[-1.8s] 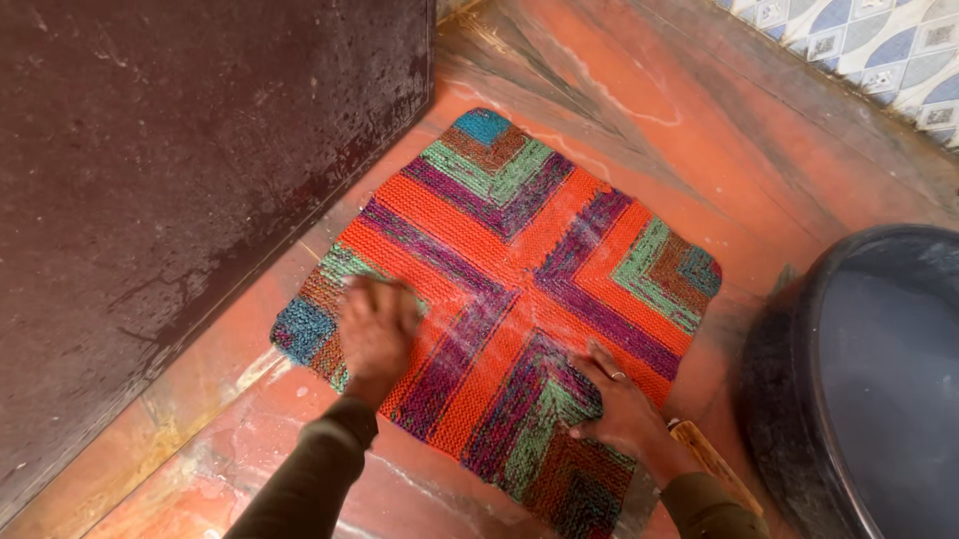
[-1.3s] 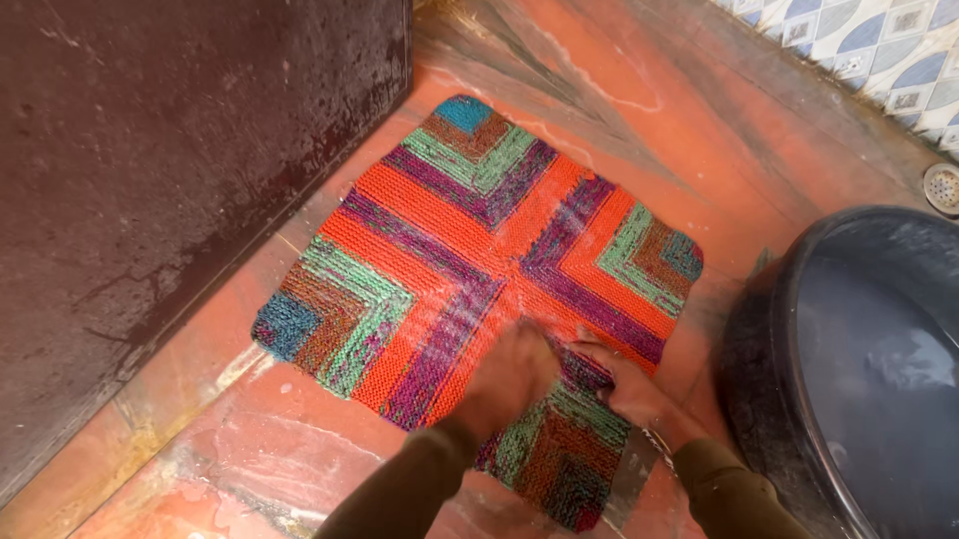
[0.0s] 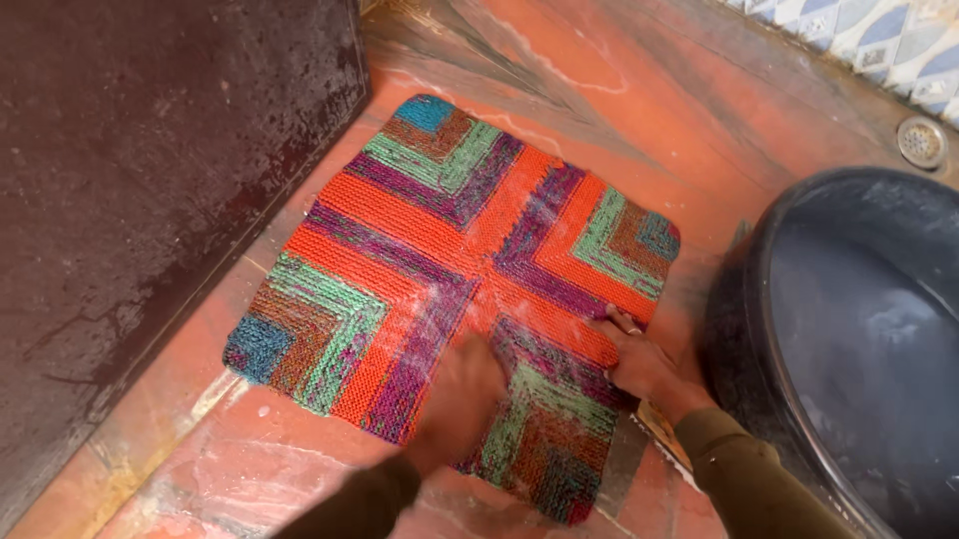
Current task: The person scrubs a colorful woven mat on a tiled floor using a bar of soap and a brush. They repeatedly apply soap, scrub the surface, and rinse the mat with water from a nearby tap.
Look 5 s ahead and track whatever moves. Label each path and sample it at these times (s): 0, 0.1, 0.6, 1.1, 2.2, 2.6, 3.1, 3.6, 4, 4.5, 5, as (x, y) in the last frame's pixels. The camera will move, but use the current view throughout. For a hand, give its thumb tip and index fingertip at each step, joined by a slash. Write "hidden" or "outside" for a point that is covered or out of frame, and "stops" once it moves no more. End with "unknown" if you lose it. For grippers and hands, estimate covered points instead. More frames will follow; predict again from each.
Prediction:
tan bar of soap: (475, 356) (498, 403) (524, 413) (419, 301) (409, 301) stops
wooden scrub brush: (665, 439) (665, 439) (665, 439) (687, 475) (461, 419) (473, 448) (475, 483) (480, 452) (479, 426) (476, 421) (522, 380)
left hand: (501, 399)/(503, 366) (523, 452)/(535, 414) (545, 444)/(559, 413) (439, 340)/(427, 294) (459, 367)/(450, 321) (477, 391)/(489, 347) (477, 392)/(492, 352) (480, 394)/(489, 350) (478, 396)/(489, 351) (473, 395)/(482, 352) (471, 391)/(479, 354)
right hand: (612, 375)/(587, 323) (611, 375)/(588, 322) (608, 378)/(588, 328) (628, 443)/(673, 398) (503, 429)/(499, 396) (512, 445)/(512, 400) (510, 475)/(503, 424) (508, 463)/(508, 407) (509, 440)/(511, 377) (512, 446)/(512, 391) (543, 397)/(550, 355)

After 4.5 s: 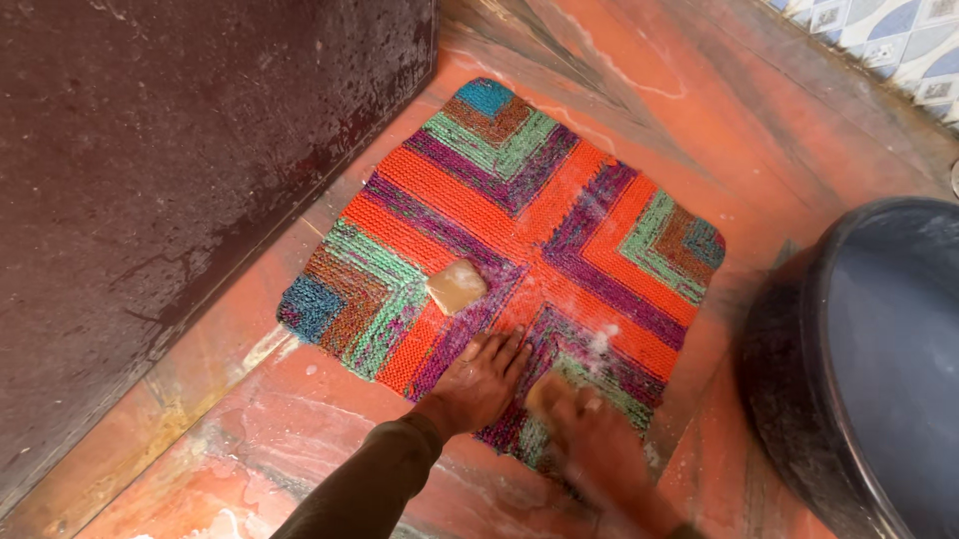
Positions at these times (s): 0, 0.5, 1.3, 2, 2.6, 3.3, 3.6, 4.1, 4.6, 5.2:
wooden scrub brush: (557, 407) (598, 375) (548, 438) (633, 401) (575, 378) (639, 407) (593, 376) (605, 384) (621, 398) (626, 403)
left hand: (513, 383)/(526, 342) (511, 380)/(521, 344) (517, 387)/(530, 347) (518, 383)/(532, 341) (533, 383)/(548, 343) (535, 379)/(547, 337) (534, 380)/(546, 339) (529, 379)/(539, 337) (527, 374)/(535, 335) (522, 373)/(531, 333)
right hand: (551, 437)/(555, 383) (584, 392)/(593, 351) (533, 462)/(537, 403) (573, 398)/(613, 372) (542, 384)/(587, 359) (590, 400)/(622, 381) (554, 375)/(599, 351) (569, 380)/(611, 358) (589, 398)/(627, 376) (585, 400)/(625, 376)

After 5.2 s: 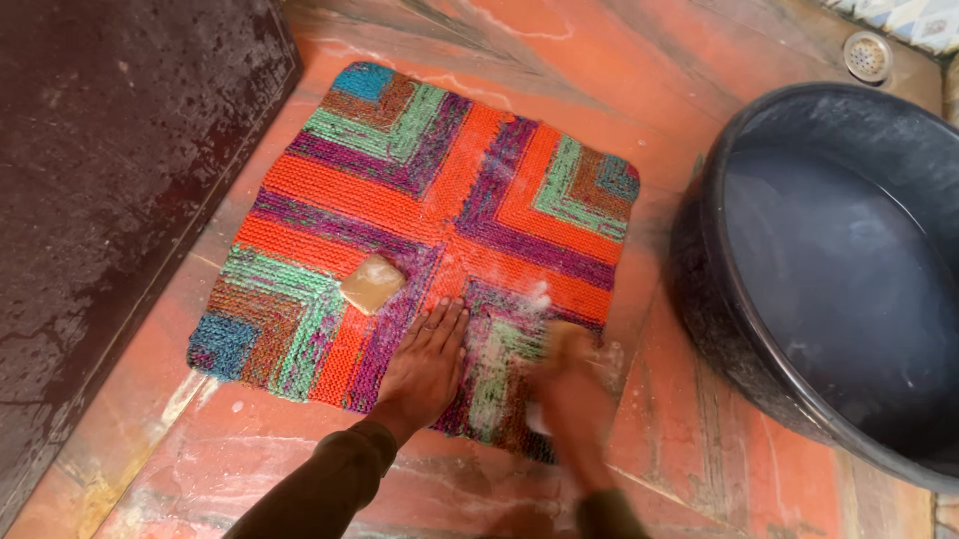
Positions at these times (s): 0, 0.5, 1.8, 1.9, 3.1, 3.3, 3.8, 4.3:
wooden scrub brush: (563, 356) (547, 368) (520, 451) (570, 382) (486, 420) (555, 309) (528, 345) (561, 403)
left hand: (464, 352)/(465, 309) (482, 372)/(490, 325) (487, 406)/(504, 350) (482, 397)/(501, 352) (458, 368)/(472, 325) (453, 365)/(472, 326) (449, 363)/(472, 322) (405, 394)/(413, 357)
right hand: (537, 363)/(573, 329) (534, 394)/(555, 352) (527, 443)/(525, 390) (563, 411)/(574, 364) (491, 455)/(476, 402) (543, 335)/(550, 299) (522, 376)/(537, 325) (567, 449)/(551, 380)

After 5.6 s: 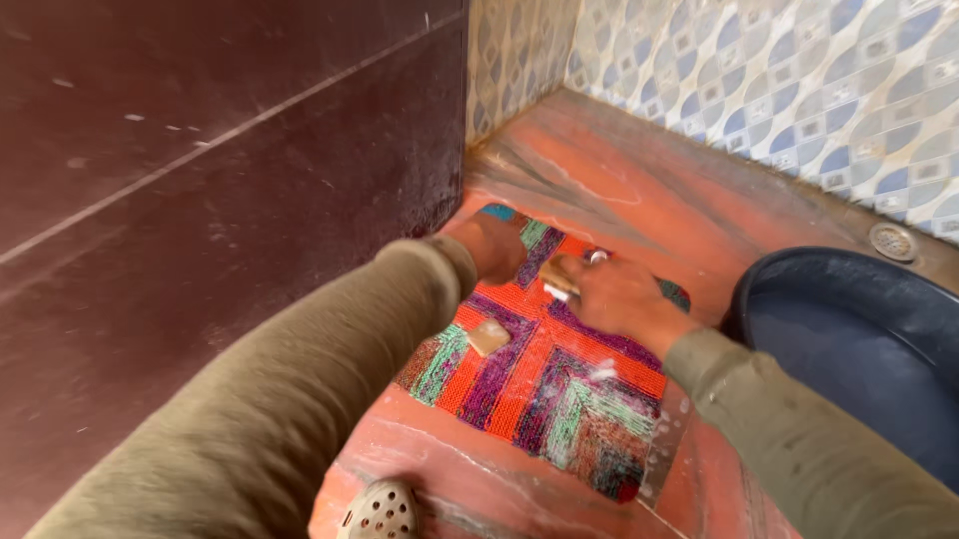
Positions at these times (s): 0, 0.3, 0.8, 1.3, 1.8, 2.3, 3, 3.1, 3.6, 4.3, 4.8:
tan bar of soap: (489, 338) (489, 338) (489, 338) (489, 338) (493, 334) (533, 345) stops
wooden scrub brush: (566, 281) (570, 320) (554, 335) (532, 355) (546, 354) (501, 298) (503, 292) (478, 336) (493, 350) (476, 348) (469, 328)
left hand: (500, 268)/(496, 268) (485, 351)/(475, 337) (480, 352)/(459, 330) (473, 350)/(464, 325) (489, 349)/(472, 324) (428, 326)/(410, 302) (429, 336)/(411, 313) (434, 339)/(415, 313) (454, 390)/(421, 318) (428, 397)/(424, 315) (426, 392)/(420, 314)
right hand: (575, 300)/(562, 262) (571, 336)/(562, 300) (552, 335)/(548, 307) (541, 363)/(523, 347) (550, 363)/(542, 346) (505, 297)/(505, 292) (500, 309)/(497, 292) (484, 356)/(469, 328) (504, 371)/(496, 356) (480, 364)/(463, 353) (477, 350)/(453, 326)

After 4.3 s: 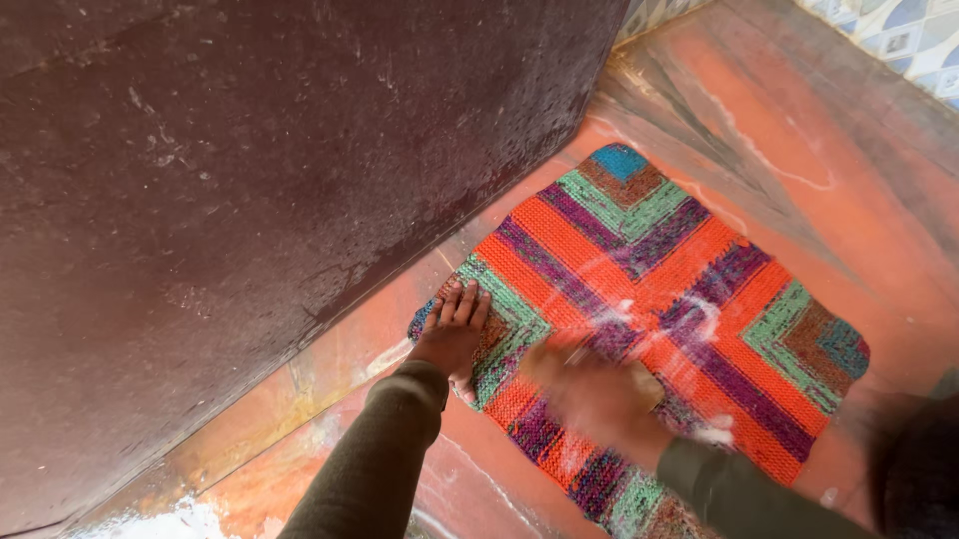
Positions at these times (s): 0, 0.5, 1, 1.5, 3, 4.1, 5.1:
wooden scrub brush: (551, 370) (555, 359) (571, 350) (591, 331) (594, 332) (577, 357) (548, 313)
left hand: (470, 397)/(487, 289) (468, 388)/(481, 287) (468, 395)/(481, 291) (463, 364)/(475, 293) (477, 355)/(485, 293) (568, 382)/(592, 338) (543, 326)/(547, 286)
right hand: (551, 394)/(531, 372) (558, 391)/(535, 354) (569, 375)/(551, 342) (579, 361)/(575, 348) (587, 372)/(578, 344) (633, 316)/(649, 291) (634, 325)/(640, 291)

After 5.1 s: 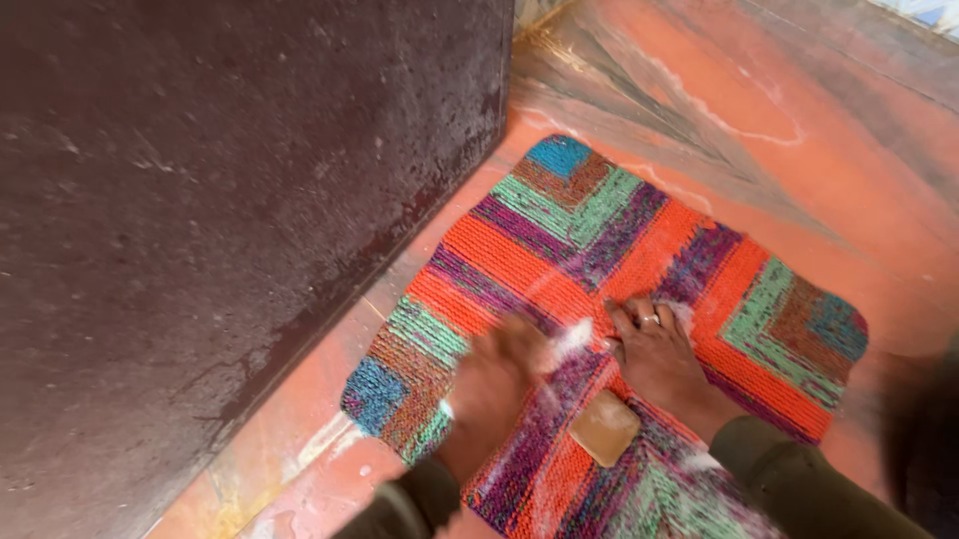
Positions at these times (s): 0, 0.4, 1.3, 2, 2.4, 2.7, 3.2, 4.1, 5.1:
wooden scrub brush: (509, 347) (450, 290) (471, 284) (481, 300) (511, 303) (545, 307) (723, 196) (686, 206) (623, 278)
left hand: (507, 364)/(502, 317) (467, 321)/(468, 277) (482, 303)/(473, 260) (485, 300)/(471, 272) (519, 328)/(513, 266) (550, 334)/(559, 282) (552, 303)/(551, 269) (570, 282)/(557, 250) (569, 282)/(555, 246)
right hand: (611, 343)/(611, 301) (616, 349)/(613, 303) (625, 355)/(613, 305) (626, 354)/(612, 302) (608, 356)/(612, 300) (556, 358)/(559, 284) (702, 218)/(722, 199) (677, 240)/(694, 212) (628, 315)/(631, 265)

